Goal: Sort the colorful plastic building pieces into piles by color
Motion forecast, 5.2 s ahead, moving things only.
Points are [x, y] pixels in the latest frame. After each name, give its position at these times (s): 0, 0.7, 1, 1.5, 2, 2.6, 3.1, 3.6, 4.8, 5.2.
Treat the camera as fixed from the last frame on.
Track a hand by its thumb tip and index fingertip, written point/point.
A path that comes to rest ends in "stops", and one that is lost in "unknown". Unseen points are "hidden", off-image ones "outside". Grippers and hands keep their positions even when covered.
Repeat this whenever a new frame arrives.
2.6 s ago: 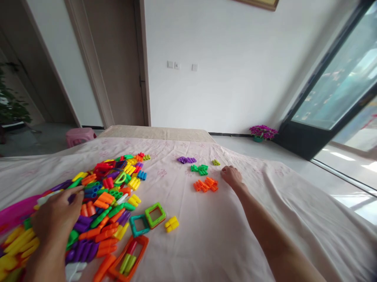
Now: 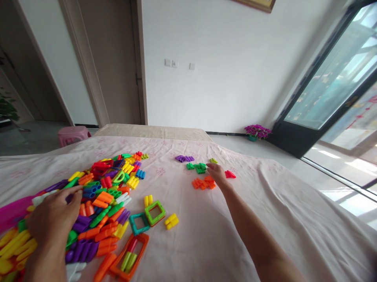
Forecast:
yellow tube piece: [121, 230] [121, 230] [121, 230] [121, 230] [121, 230] [121, 230] [121, 230] [121, 230] [182, 154] [146, 181]
purple tube piece: [124, 217] [124, 217] [124, 217] [124, 217] [124, 217] [124, 217] hidden hidden [178, 158] [156, 180]
orange tube piece: [117, 215] [117, 215] [117, 215] [160, 194] [193, 177] [205, 181] [205, 181] [205, 181] hidden hidden
left hand: [81, 188]/[77, 190] [78, 188]/[80, 187] [78, 189]/[81, 186] [80, 188]/[79, 188] [80, 189]/[78, 190] [78, 189]/[79, 187] [80, 189]/[79, 189] [79, 188]/[80, 187] [78, 182]/[75, 180] [151, 181]/[148, 179]
right hand: [209, 170]/[206, 165] [208, 178]/[209, 177] [180, 187]/[177, 185] [109, 219]/[121, 207] [195, 178]/[194, 172] [212, 179]/[211, 173] [122, 223]/[117, 216] [126, 223]/[126, 217] [186, 158]/[184, 155] [160, 180]/[150, 176]

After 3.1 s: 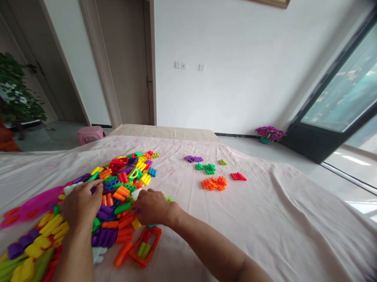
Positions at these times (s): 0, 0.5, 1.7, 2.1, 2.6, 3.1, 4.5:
yellow tube piece: [160, 197] [160, 197] [160, 197] [160, 197] [160, 197] [160, 197] [184, 183]
yellow tube piece: [137, 223] [136, 222] [192, 155] [160, 178] [143, 170] [151, 187] [158, 198]
purple tube piece: hidden hidden [188, 158] [169, 177] [190, 158] [199, 158] hidden
left hand: [101, 182]/[100, 182] [101, 181]/[101, 181] [101, 176]/[97, 174] [164, 178]/[160, 177] [149, 173]/[150, 177] [152, 191]/[156, 188] [112, 181]/[113, 177]
right hand: [137, 215]/[133, 209] [140, 216]/[141, 210] [196, 158]/[194, 155] [172, 178]/[163, 173] [193, 161]/[189, 159] [204, 159]/[200, 156] [185, 183]/[182, 176]

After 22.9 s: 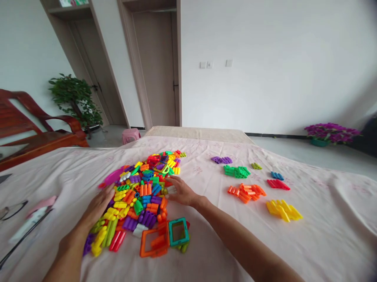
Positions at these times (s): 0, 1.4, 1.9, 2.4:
heap of mixed-color pieces: [138, 200] [160, 189] [162, 189] [165, 189]
right hand: [166, 199]/[165, 180] [188, 179]/[186, 173] [195, 177]/[191, 174] [198, 178]/[193, 176]

